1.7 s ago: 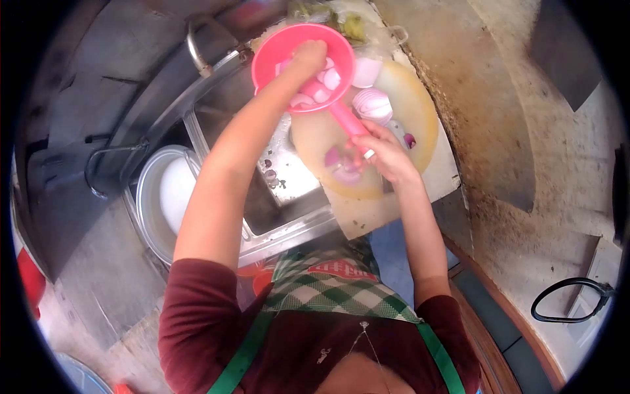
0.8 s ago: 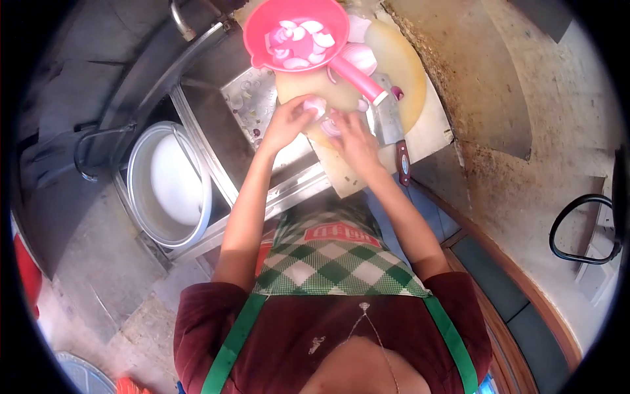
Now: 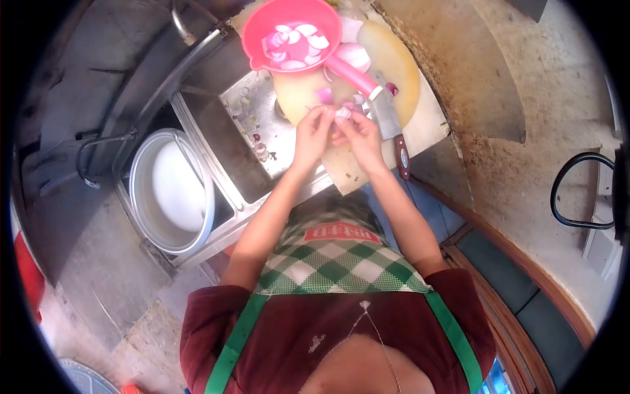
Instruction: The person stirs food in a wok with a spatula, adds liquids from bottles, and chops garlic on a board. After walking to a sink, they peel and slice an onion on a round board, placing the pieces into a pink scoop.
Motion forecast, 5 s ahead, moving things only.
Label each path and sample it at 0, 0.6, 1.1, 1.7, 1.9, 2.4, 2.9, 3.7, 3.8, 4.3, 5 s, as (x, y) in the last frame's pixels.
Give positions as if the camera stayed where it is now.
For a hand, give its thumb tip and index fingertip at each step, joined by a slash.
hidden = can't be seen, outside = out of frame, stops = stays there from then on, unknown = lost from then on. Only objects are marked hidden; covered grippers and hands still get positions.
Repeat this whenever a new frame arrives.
pink plastic scoop: (292, 35) (292, 35) (292, 35) (292, 35) (292, 35) (289, 32) (435, 67) (430, 151) (430, 150) (422, 85) (416, 70)
pale onion layer piece: (307, 106) (317, 120) (317, 120) (317, 120) (317, 120) (317, 120) (317, 120) (315, 119) (313, 119) (318, 81) (318, 81)
purple onion layer piece: (324, 96) (324, 96) (324, 96) (324, 96) (324, 96) (324, 96) (324, 96) (324, 96) (324, 96) (323, 99) (292, 98)
sliced onion chunk: (343, 113) (277, 22) hidden hidden hidden hidden hidden hidden hidden hidden hidden
small onion slices: (351, 104) (351, 104) (351, 104) (366, 119) (362, 99) hidden hidden hidden hidden hidden hidden
left hand: (332, 112)/(337, 111) (267, 16)/(262, 18) (320, 107)/(319, 96) (338, 108)/(342, 107) (308, 77)/(315, 73) (281, 100)/(271, 94) (339, 70)/(324, 54) (322, 125)/(312, 111) (321, 125)/(312, 112) (329, 107)/(325, 91) (297, 110)/(290, 82)
right hand: (338, 120)/(336, 114) (293, 22)/(298, 5) (389, 91)/(388, 92) (366, 119)/(362, 111) (363, 102)/(357, 89) (324, 75)/(322, 72) (450, 178)/(450, 154) (440, 231)/(439, 213) (440, 232)/(438, 214) (428, 163)/(424, 151) (428, 147)/(421, 136)

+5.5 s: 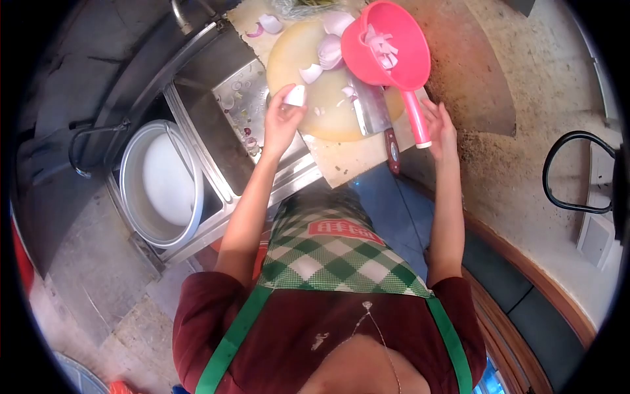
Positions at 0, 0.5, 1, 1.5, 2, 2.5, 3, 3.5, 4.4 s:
pink plastic scoop: (387, 47) (387, 47) (387, 47) (387, 47) (387, 47) (387, 47) (387, 47) (387, 47) (400, 56)
cleaver with wooden handle: (372, 110) (362, 121) (314, 109) (312, 96) (308, 96) (328, 123) (307, 97) (325, 106) (350, 125)
pale onion layer piece: (311, 73) (311, 73) (311, 73) (311, 73) (311, 73) (313, 77) (295, 86) (296, 81) hidden
purple onion layer piece: (294, 96) (299, 100) (303, 105) (303, 105) (304, 106) hidden hidden hidden hidden
left hand: (305, 107)/(294, 86) (305, 116)/(310, 99) (303, 114)/(298, 105) (304, 111)/(301, 104) (305, 112)/(301, 101) (307, 70)/(301, 66) (293, 95)/(281, 84) (294, 94)/(287, 78) (409, 32)/(402, 18)
right hand: (438, 104)/(423, 102) (377, 156)/(375, 148) (350, 141)/(355, 142) (352, 134)/(360, 136) (332, 122)/(341, 126) (349, 150)/(354, 155) (330, 122)/(334, 128) (342, 124)/(347, 125) (396, 124)/(393, 113)

